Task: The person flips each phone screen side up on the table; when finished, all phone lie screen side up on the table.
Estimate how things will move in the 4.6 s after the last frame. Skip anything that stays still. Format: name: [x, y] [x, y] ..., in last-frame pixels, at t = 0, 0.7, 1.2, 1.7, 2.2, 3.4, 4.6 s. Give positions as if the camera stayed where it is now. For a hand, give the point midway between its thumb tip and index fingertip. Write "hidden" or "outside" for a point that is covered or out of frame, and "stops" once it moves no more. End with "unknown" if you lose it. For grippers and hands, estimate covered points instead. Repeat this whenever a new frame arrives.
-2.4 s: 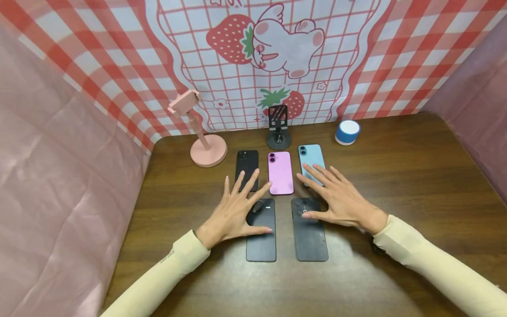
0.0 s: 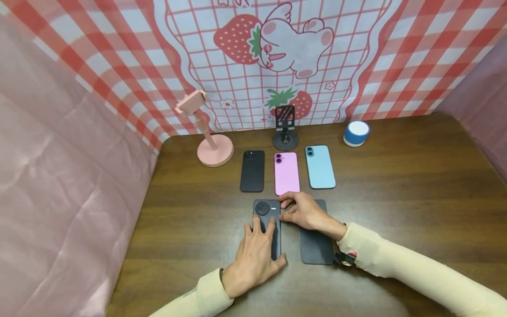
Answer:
left hand: [280, 235] [277, 232] [275, 231] [272, 229] [268, 224] [255, 225] [259, 227]

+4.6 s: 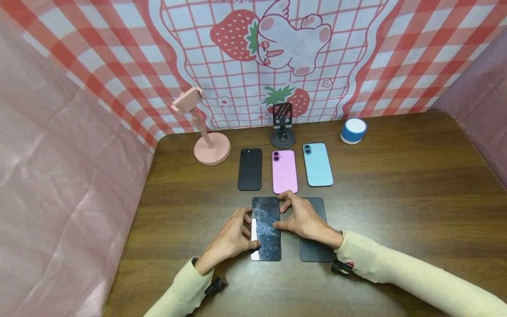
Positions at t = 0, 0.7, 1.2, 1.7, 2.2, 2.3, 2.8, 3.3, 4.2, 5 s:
left hand: [257, 226] [263, 219] [283, 215] [302, 220] [313, 225] [316, 227] [329, 238] stops
right hand: [276, 211] [287, 209] [302, 205] [319, 202] [325, 201] stops

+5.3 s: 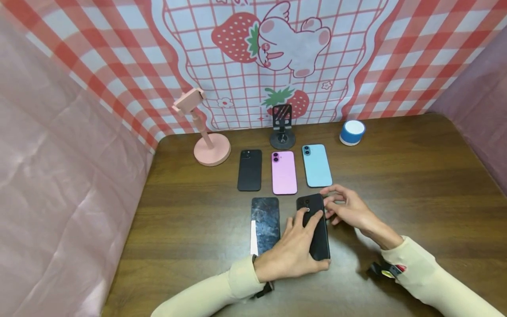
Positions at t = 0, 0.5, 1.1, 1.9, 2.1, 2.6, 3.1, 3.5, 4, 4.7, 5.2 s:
left hand: [327, 235] [324, 232] [317, 218] [303, 217] [302, 218] [299, 218] [299, 220] [300, 219] [301, 218] [267, 183] [249, 173]
right hand: [322, 198] [320, 201] [315, 207] [315, 207] [316, 208] [318, 209] [320, 209] [319, 209] [321, 205] [302, 195] [288, 187]

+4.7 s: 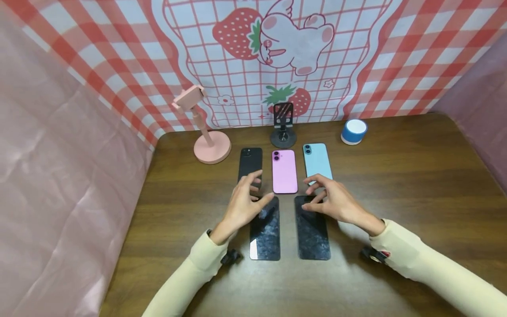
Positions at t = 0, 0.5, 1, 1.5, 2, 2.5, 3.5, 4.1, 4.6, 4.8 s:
left hand: [267, 182] [250, 172] [251, 171] [255, 170] [256, 173] [256, 174] [255, 174] [256, 171] stops
right hand: [303, 194] [288, 187] [273, 168] [262, 154] [259, 155] [258, 155] [258, 155] [259, 152] stops

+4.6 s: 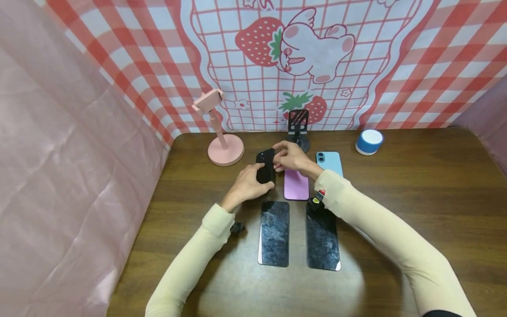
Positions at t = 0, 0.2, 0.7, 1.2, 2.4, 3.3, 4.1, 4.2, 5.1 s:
left hand: [268, 173] [268, 172] [267, 171] [268, 170] [253, 175] [253, 178] [257, 173] [261, 172] [300, 178]
right hand: [274, 154] [274, 155] [273, 157] [271, 163] [271, 168] [270, 169] [280, 166] [283, 165] [303, 160]

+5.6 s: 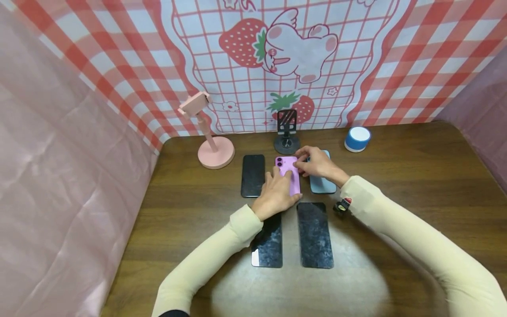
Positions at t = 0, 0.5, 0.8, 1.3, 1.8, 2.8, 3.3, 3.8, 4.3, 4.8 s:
left hand: [296, 184] [298, 186] [298, 186] [298, 186] [298, 186] [298, 180] [296, 174] [295, 169] [289, 168] [279, 174]

